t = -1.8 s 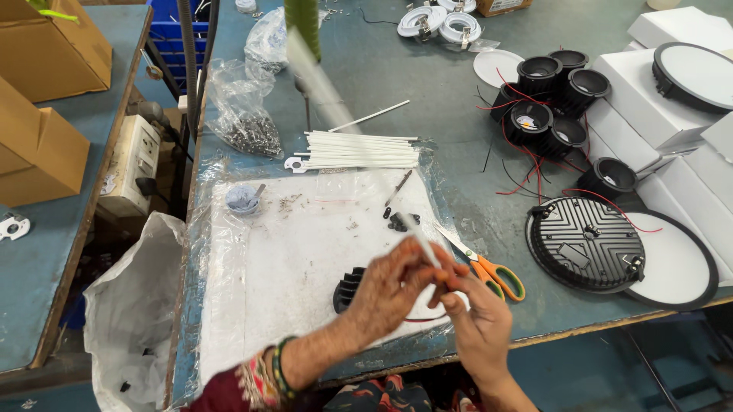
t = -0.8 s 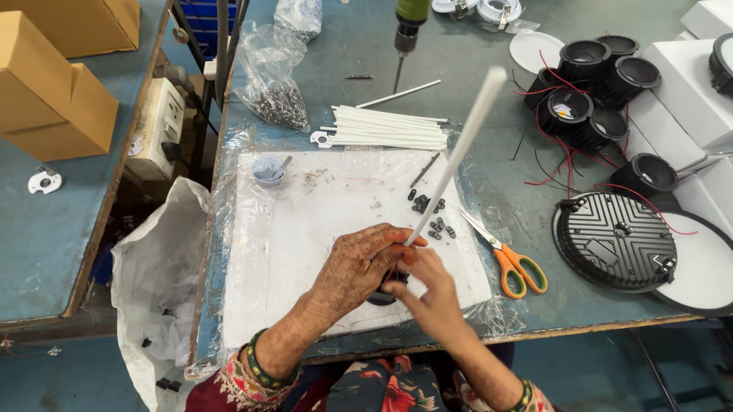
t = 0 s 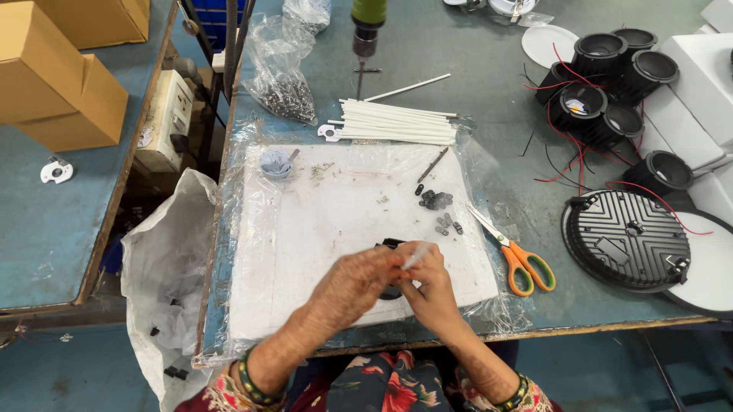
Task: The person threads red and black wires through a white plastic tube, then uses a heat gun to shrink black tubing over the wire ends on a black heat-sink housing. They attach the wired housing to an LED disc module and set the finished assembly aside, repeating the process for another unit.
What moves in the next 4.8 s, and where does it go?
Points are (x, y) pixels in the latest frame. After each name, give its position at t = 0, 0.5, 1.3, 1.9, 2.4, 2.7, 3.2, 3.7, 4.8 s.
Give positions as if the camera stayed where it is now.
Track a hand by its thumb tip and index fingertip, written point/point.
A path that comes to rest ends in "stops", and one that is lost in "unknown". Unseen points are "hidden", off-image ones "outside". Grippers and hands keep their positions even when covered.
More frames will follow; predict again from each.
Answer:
white plastic tube: (416, 257) (471, 265) (428, 247) (425, 242) (418, 246) (414, 246) (419, 249) (421, 250) (416, 209)
left hand: (396, 274)/(407, 259) (407, 279)/(414, 262) (386, 285)/(387, 276) (398, 249)/(400, 225) (436, 245)/(446, 210) (433, 227)/(441, 215) (443, 226)/(446, 217) (447, 229)/(450, 217) (451, 137)/(450, 130)
right hand: (397, 283)/(392, 268) (430, 280)/(425, 261) (406, 276)/(405, 265) (397, 272)/(405, 258) (401, 271)/(394, 261) (394, 271)/(394, 264) (395, 282)/(393, 267) (392, 286)/(396, 272) (385, 301)/(392, 266)

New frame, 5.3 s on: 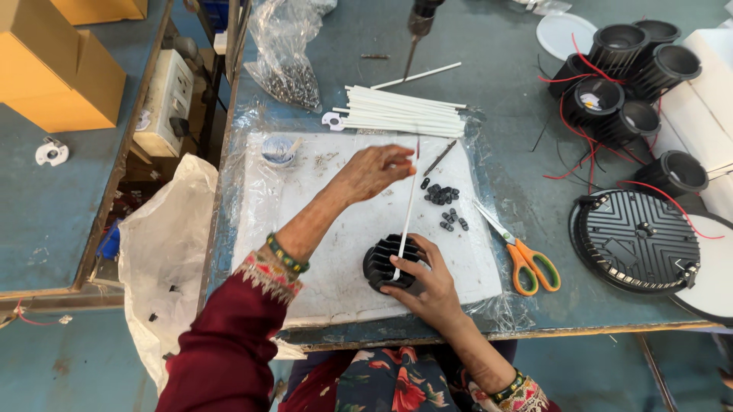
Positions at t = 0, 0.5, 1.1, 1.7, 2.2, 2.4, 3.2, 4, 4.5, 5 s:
black finned heat-sink housing with wires: (394, 263) (586, 247) (556, 277) (526, 265) (507, 252) (497, 252) (518, 257) (511, 265) (520, 276) (429, 274)
white plastic tube: (408, 220) (522, 175) (484, 207) (479, 208) (476, 210) (441, 214) (436, 204) (427, 211) (450, 216) (450, 250)
left hand: (413, 169)/(412, 153) (405, 220)/(410, 200) (535, 289)/(567, 264) (514, 257)/(525, 243) (494, 277)/(508, 243) (492, 280)/(506, 241) (491, 276)/(512, 241) (497, 292)/(519, 268) (406, 246)/(417, 232) (361, 203)/(370, 196)
right hand: (386, 291)/(397, 258) (640, 274)/(609, 228) (572, 283)/(548, 254) (553, 270)/(519, 244) (545, 270)/(514, 242) (539, 271)/(505, 241) (545, 266)/(515, 241) (531, 265)/(499, 243) (574, 272)/(536, 238) (420, 302)/(436, 268)

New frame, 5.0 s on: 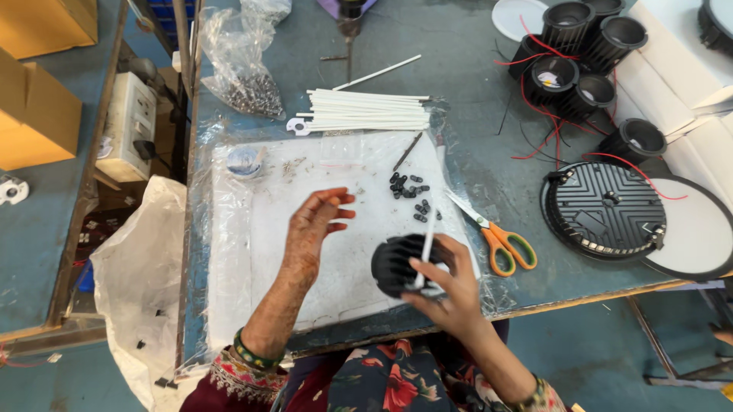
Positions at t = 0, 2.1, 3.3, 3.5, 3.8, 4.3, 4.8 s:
black finned heat-sink housing with wires: (410, 267) (378, 262) (385, 257) (386, 256) (386, 257) (388, 255) (392, 261)
white plastic tube: (428, 240) (390, 219) (399, 214) (401, 215) (398, 214) (395, 203) (400, 210)
left hand: (337, 204)/(346, 196) outside (403, 193)/(401, 185) (406, 186)/(407, 180) (370, 213)/(373, 202) (374, 277)/(383, 266) (383, 283)/(393, 274)
right hand: (405, 295)/(415, 260) (367, 291)/(371, 258) (380, 286)/(381, 250) (381, 284)/(384, 249) (383, 286)/(383, 249) (381, 287)/(381, 249) (445, 210)/(442, 196)

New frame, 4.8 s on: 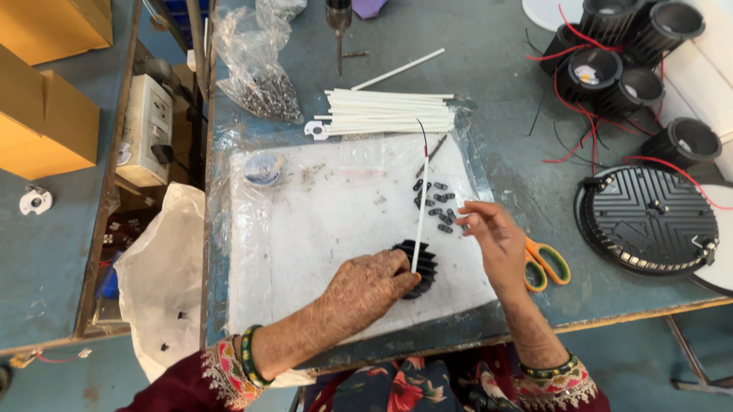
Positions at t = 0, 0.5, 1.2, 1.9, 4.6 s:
left hand: (403, 291)/(413, 282) (409, 299)/(427, 288) (408, 277)/(414, 267) (413, 280)/(416, 272) (390, 283)/(391, 273)
right hand: (468, 215)/(464, 199) (385, 212)/(387, 205) (439, 209)/(440, 203) (432, 281)/(431, 274) unknown

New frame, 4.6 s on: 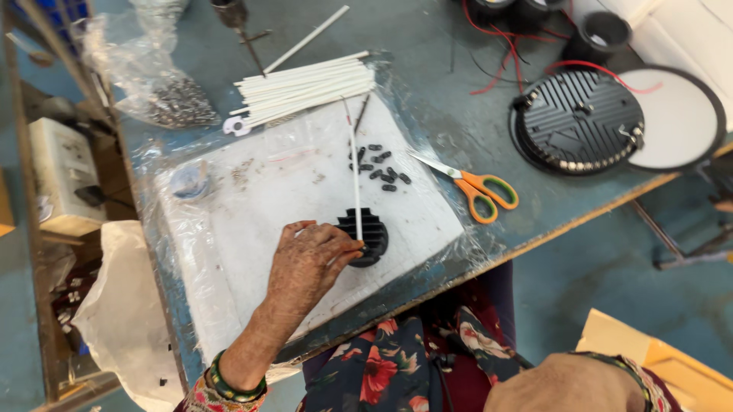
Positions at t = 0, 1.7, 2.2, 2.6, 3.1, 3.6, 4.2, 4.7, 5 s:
black finned heat-sink housing with wires: (362, 237) (327, 234) (316, 233) (316, 231) (305, 237) (256, 253) (254, 259) (308, 252) (332, 245)
white plastic tube: (356, 183) (317, 180) (306, 176) (307, 174) (293, 180) (237, 193) (236, 200) (298, 197) (324, 194)
left hand: (356, 256)/(355, 246) (307, 249)/(302, 241) (291, 251)/(285, 245) (292, 248)/(287, 240) (273, 257)/(274, 245) (236, 274)/(238, 256) (240, 284)/(244, 265) (280, 281)/(284, 267) (307, 268)/(316, 252)

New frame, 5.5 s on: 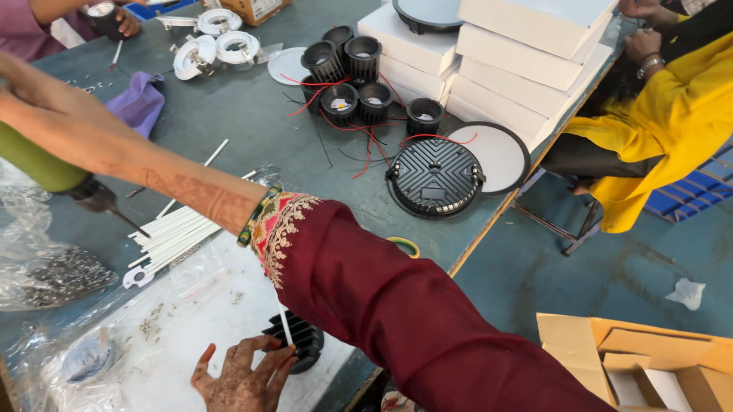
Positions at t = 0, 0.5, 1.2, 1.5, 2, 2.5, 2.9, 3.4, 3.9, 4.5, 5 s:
black finned heat-sink housing with wires: (295, 342) (308, 331) (300, 328) (299, 328) (299, 327) (300, 326) (302, 324) (303, 322) (294, 325) (304, 324) (293, 328)
white plastic tube: (285, 326) (293, 286) (278, 277) (277, 279) (277, 277) (278, 275) (280, 272) (296, 307) (285, 315) (283, 274) (293, 288)
green electric screwdriver: hidden (101, 199) (305, 184) (305, 188) (308, 192) (317, 199) (306, 217) (269, 262) (253, 273) (303, 201) (331, 214)
small black cable clamp: hidden hidden hidden hidden hidden hidden hidden hidden hidden (310, 330) (291, 338)
left hand: (289, 362)/(286, 349) (309, 353)/(304, 343) (295, 351)/(294, 336) (295, 351)/(293, 335) (295, 350)/(294, 333) (297, 347)/(295, 334) (300, 345)/(298, 332) (302, 341)/(298, 327) (286, 341)/(283, 328) (304, 342)/(298, 326) (287, 346)/(280, 333)

